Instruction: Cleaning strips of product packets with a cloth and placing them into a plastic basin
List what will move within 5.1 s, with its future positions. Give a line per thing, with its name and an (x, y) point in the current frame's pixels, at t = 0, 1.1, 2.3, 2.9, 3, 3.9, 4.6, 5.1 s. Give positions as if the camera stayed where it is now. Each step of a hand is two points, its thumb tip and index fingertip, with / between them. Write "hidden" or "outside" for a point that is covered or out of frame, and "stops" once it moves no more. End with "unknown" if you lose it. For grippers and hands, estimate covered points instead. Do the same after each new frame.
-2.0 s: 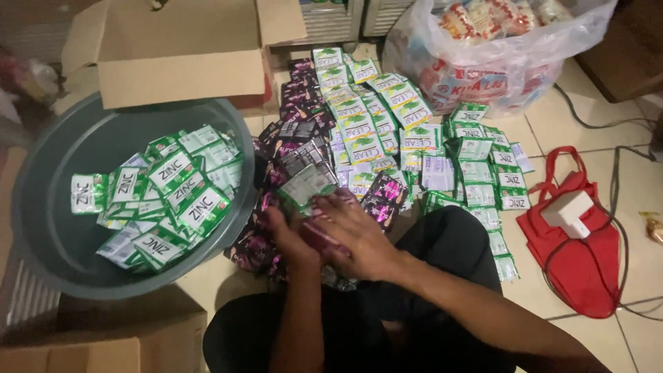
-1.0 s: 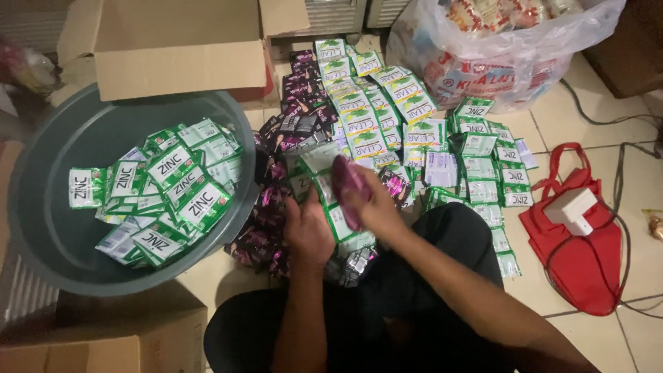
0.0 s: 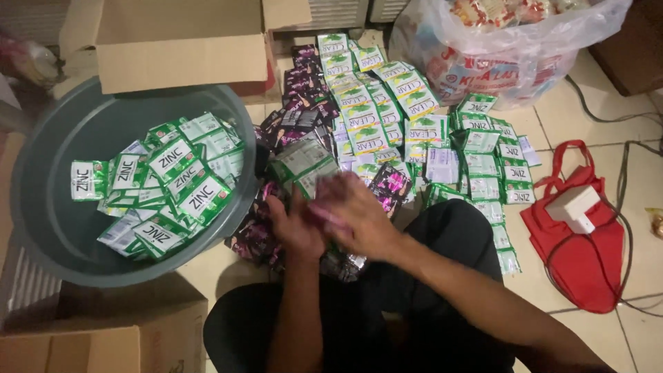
purple checked cloth: (329, 202) (320, 192) (341, 205) (314, 205) (312, 215) (327, 190) (326, 202) (306, 204)
green Zinc sachet strip: (310, 176) (296, 187) (303, 203) (300, 176) (300, 173) (309, 199) (301, 169) (291, 169)
left hand: (264, 205)/(296, 172) (269, 198)/(291, 180) (275, 199)/(287, 182) (271, 191)/(295, 189) (270, 183)/(300, 186) (296, 187)/(313, 194) (292, 186)/(319, 181) (272, 184)/(301, 180)
right hand: (322, 219)/(318, 186) (311, 209)/(311, 177) (327, 205)/(331, 187) (303, 224)/(293, 206) (304, 241)/(301, 212) (320, 206)/(327, 172) (311, 211)/(313, 183) (298, 221)/(296, 191)

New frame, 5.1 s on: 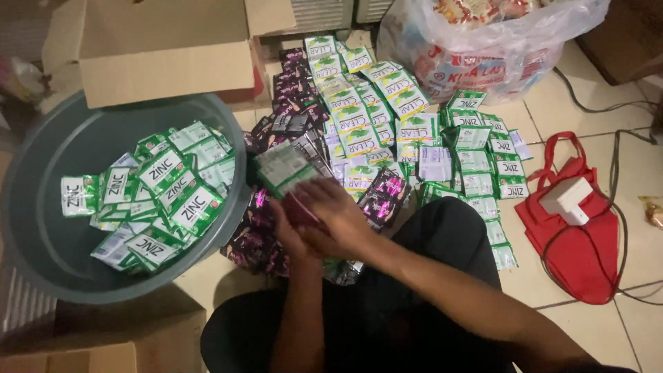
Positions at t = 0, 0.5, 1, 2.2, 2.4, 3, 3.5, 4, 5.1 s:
purple checked cloth: (301, 209) (335, 215) (324, 218) (330, 270) (332, 260) (315, 264) (312, 248) (309, 233) (496, 205)
green Zinc sachet strip: (287, 174) (295, 185) (305, 219) (277, 240) (275, 239) (218, 223) (140, 156) (141, 178) (141, 178)
left hand: (268, 190)/(298, 185) (298, 203)/(311, 205) (332, 241)/(330, 252) (313, 295)/(299, 242) (302, 307)/(295, 258) (187, 237)/(185, 189) (89, 193)/(74, 165) (283, 232)/(288, 206) (472, 180)/(467, 142)
right hand: (294, 226)/(292, 196) (326, 228)/(331, 195) (325, 223)/(320, 213) (325, 254)/(308, 262) (339, 256)/(321, 243) (303, 252)/(293, 243) (126, 142)/(118, 146) (304, 220)/(299, 218) (521, 203)/(499, 196)

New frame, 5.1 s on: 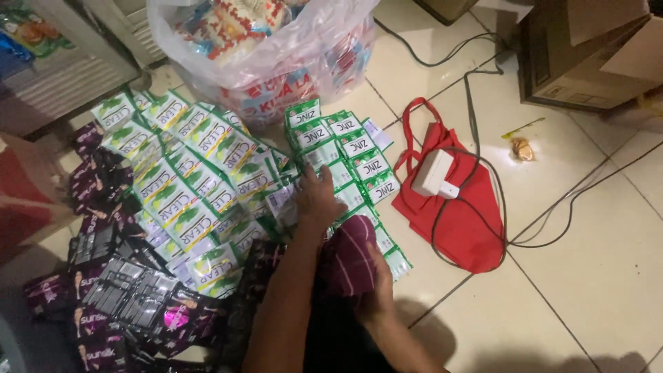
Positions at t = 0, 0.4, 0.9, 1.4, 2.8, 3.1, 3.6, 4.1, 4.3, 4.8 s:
purple checked cloth: (350, 256) (346, 252) (329, 243) (257, 303) (243, 297) (237, 311) (236, 316) outside outside outside
green Zinc sachet strip: (350, 199) (341, 196) (279, 214) (151, 336) (173, 365) (186, 352) (195, 333) (116, 314) (145, 367) (166, 367)
left hand: (343, 204)/(324, 164) (327, 190)/(325, 179) (229, 240)/(229, 229) (89, 349)/(68, 331) (122, 365)/(146, 338) (154, 351)/(171, 333) (172, 360)/(176, 331) (64, 362)/(120, 309) outside/(90, 312) outside/(96, 335)
right hand: (372, 247)/(353, 240) (368, 243)/(348, 239) (344, 231)/(330, 224) (257, 287)/(250, 271) (241, 278)/(243, 275) (224, 291)/(229, 283) (231, 308)/(229, 292) outside outside outside

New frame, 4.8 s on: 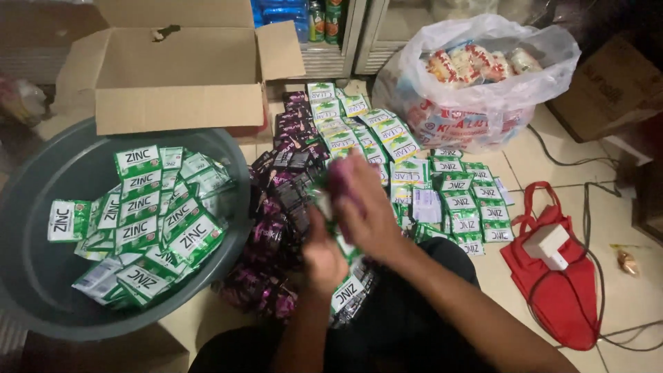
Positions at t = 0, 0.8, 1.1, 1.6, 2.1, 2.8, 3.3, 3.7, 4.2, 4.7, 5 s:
purple checked cloth: (343, 184) (317, 253) (319, 208) (333, 199) (362, 235) (365, 236) (341, 197) (334, 215) (333, 182) (312, 217) (302, 176)
green Zinc sachet strip: (340, 243) (342, 215) (347, 269) (342, 254) (334, 241) (342, 223) (346, 254) (342, 272) (349, 246) (325, 237) (331, 248)
left hand: (302, 212)/(332, 191) (313, 212)/(338, 187) (307, 212)/(328, 188) (293, 215)/(341, 191) (295, 202)/(331, 174) (327, 217)/(347, 210) (318, 214)/(338, 193) (323, 218)/(333, 200) (311, 213)/(340, 198) (269, 214)/(307, 182) (275, 224)/(291, 193)
right hand: (332, 204)/(322, 178) (304, 284)/(289, 251) (306, 234)/(305, 197) (329, 216)/(326, 179) (348, 248)/(360, 207) (353, 262)/(358, 227) (338, 210)/(338, 176) (306, 249)/(301, 214) (322, 179)/(322, 160) (286, 246)/(283, 215) (295, 195)/(292, 170)

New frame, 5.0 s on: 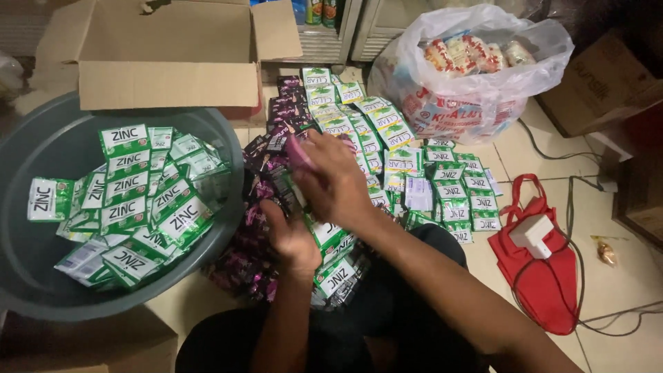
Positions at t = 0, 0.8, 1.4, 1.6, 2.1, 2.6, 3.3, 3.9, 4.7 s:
purple checked cloth: (301, 157) (306, 194) (332, 185) (344, 170) (311, 222) (300, 200) (308, 218) (337, 212) (324, 218)
green Zinc sachet strip: (327, 233) (297, 198) (309, 214) (317, 216) (302, 192) (295, 179) (294, 186) (307, 217) (311, 190)
left hand: (270, 207)/(287, 175) (260, 188)/(294, 173) (278, 186)/(289, 171) (287, 189)/(305, 170) (265, 195)/(309, 175) (246, 202)/(288, 185) (252, 201)/(300, 182) (265, 169)/(288, 178) (270, 194)/(319, 191)
right hand: (293, 177)/(291, 150) (290, 216)/(290, 185) (314, 186)/(323, 156) (325, 164)/(338, 139) (296, 245)/(290, 223) (273, 218)/(276, 203) (294, 240)/(288, 208) (323, 218)/(334, 184) (321, 245)/(315, 216)

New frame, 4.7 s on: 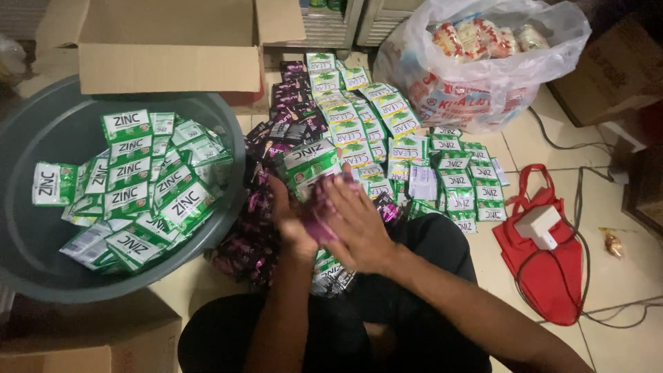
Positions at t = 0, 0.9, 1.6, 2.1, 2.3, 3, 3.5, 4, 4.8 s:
purple checked cloth: (325, 210) (314, 208) (305, 169) (338, 191) (340, 207) (322, 210) (317, 198) (298, 168) (327, 178)
green Zinc sachet strip: (313, 181) (310, 173) (324, 230) (312, 202) (311, 203) (316, 175) (309, 168) (332, 225) (308, 199)
left hand: (272, 185)/(320, 183) (270, 187)/(325, 171) (268, 181)/(309, 158) (295, 175)/(296, 162) (291, 162)/(296, 158) (275, 193)/(331, 182) (275, 199)/(318, 170) (283, 188)/(299, 166) (244, 194)/(283, 164)
right hand: (322, 237)/(316, 208) (313, 230)/(305, 201) (305, 185)/(295, 163) (327, 200)/(336, 166) (324, 216)/(339, 182) (317, 236)/(315, 200) (315, 220)/(310, 181) (295, 185)/(298, 173) (315, 192)/(315, 168)

